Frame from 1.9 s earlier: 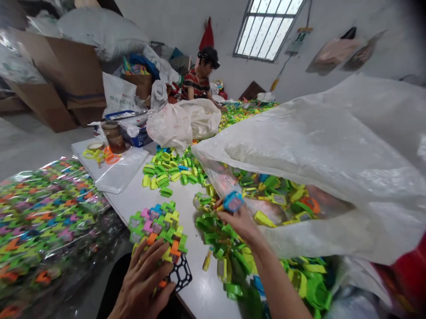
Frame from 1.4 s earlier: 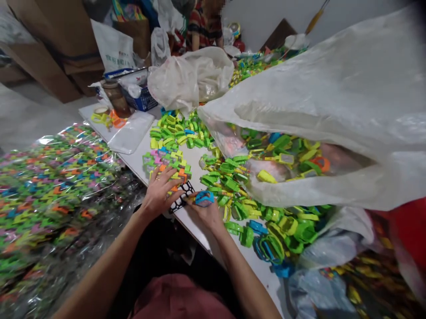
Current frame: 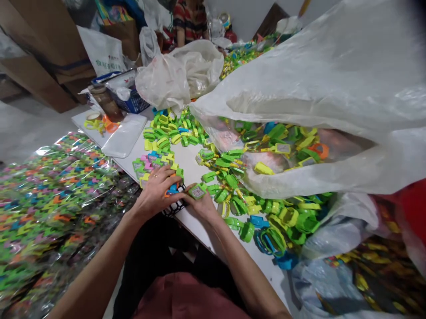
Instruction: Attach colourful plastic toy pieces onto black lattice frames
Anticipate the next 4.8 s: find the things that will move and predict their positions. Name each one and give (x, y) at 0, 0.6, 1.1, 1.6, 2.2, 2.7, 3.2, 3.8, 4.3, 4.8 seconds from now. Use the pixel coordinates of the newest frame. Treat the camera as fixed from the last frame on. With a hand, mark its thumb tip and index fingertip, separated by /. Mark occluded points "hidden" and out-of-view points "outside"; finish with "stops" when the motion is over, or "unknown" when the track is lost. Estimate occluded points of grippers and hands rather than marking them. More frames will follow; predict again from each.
green toy watch: hidden (206, 154) (193, 187) (182, 184) (181, 183) (183, 176) stops
yellow toy watch: hidden hidden hidden hidden hidden (198, 157) (173, 204) hidden hidden hidden
green toy watch: hidden hidden hidden hidden hidden hidden hidden (216, 157) (188, 194) (177, 189)
left hand: (181, 192)/(180, 182) (176, 190)/(178, 183) (177, 190)/(176, 183) (176, 189)/(175, 183) (182, 182)/(184, 171) (161, 175)/(161, 162) (171, 175)/(173, 164) (170, 188)/(177, 181) (171, 185)/(176, 181) (179, 192)/(180, 184)

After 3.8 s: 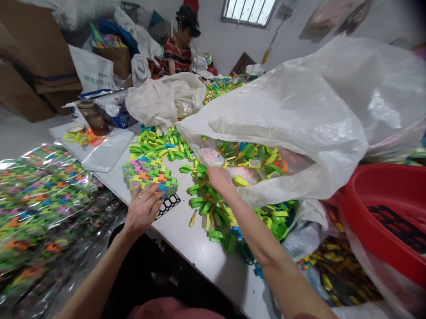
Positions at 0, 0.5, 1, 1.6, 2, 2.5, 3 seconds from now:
green toy watch: (202, 169) (175, 204) (164, 200) (158, 204) (158, 204) hidden hidden
green toy watch: hidden hidden hidden hidden (194, 187) (177, 206) (164, 201)
left hand: (157, 199)/(164, 192) (158, 196)/(164, 192) (166, 203)/(167, 195) (164, 206)/(163, 200) (165, 206)/(164, 199) (161, 199)/(163, 197) (168, 203)/(168, 194)
right hand: (212, 175)/(210, 173) (170, 208)/(172, 208) (162, 214)/(158, 213) (185, 193)/(184, 196) (195, 195)/(191, 196) (174, 210)/(172, 210) (165, 214)/(161, 211)

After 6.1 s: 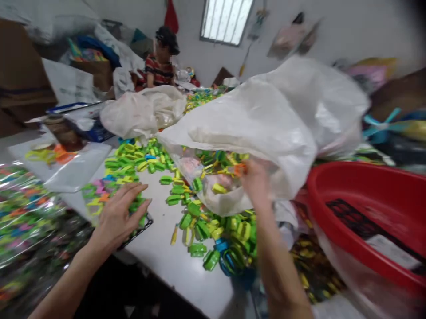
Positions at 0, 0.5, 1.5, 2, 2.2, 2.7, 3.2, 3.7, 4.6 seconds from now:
black lattice frame with colourful pieces: (116, 208) (116, 208) (116, 208) (116, 208) (116, 208) (116, 208) (147, 223) (145, 210) (145, 213)
orange toy watch: (235, 189) (204, 214) (165, 205) (152, 214) (162, 207) (151, 213) (157, 223) (166, 236) (165, 235)
heap of loose green and yellow toy watches: (210, 229) (210, 229) (210, 229) (210, 229) (210, 229) (210, 229) (228, 228) (218, 226) (231, 216)
left hand: (156, 202)/(156, 188) (195, 215)/(198, 211) (156, 221)/(158, 200) (155, 221)/(164, 199) (156, 220)/(164, 197) (154, 226)/(154, 215) (167, 262)/(171, 253) (165, 240)/(172, 231) (225, 241)/(218, 214)

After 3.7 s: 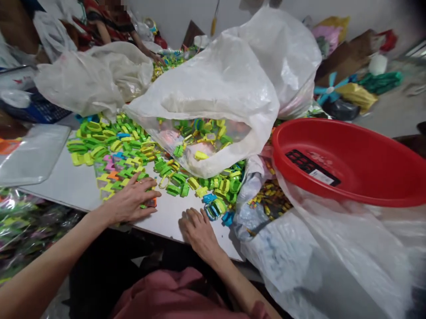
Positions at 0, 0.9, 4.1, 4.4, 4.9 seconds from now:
heap of loose green and yellow toy watches: (200, 186) (209, 177) (168, 221) stops
clear plastic bag: hidden hidden (31, 293) outside outside
left hand: (152, 206)/(158, 198) (206, 196)/(198, 177) outside outside outside
right hand: (187, 223)/(183, 217) (209, 190)/(205, 185) outside/(30, 259) outside outside

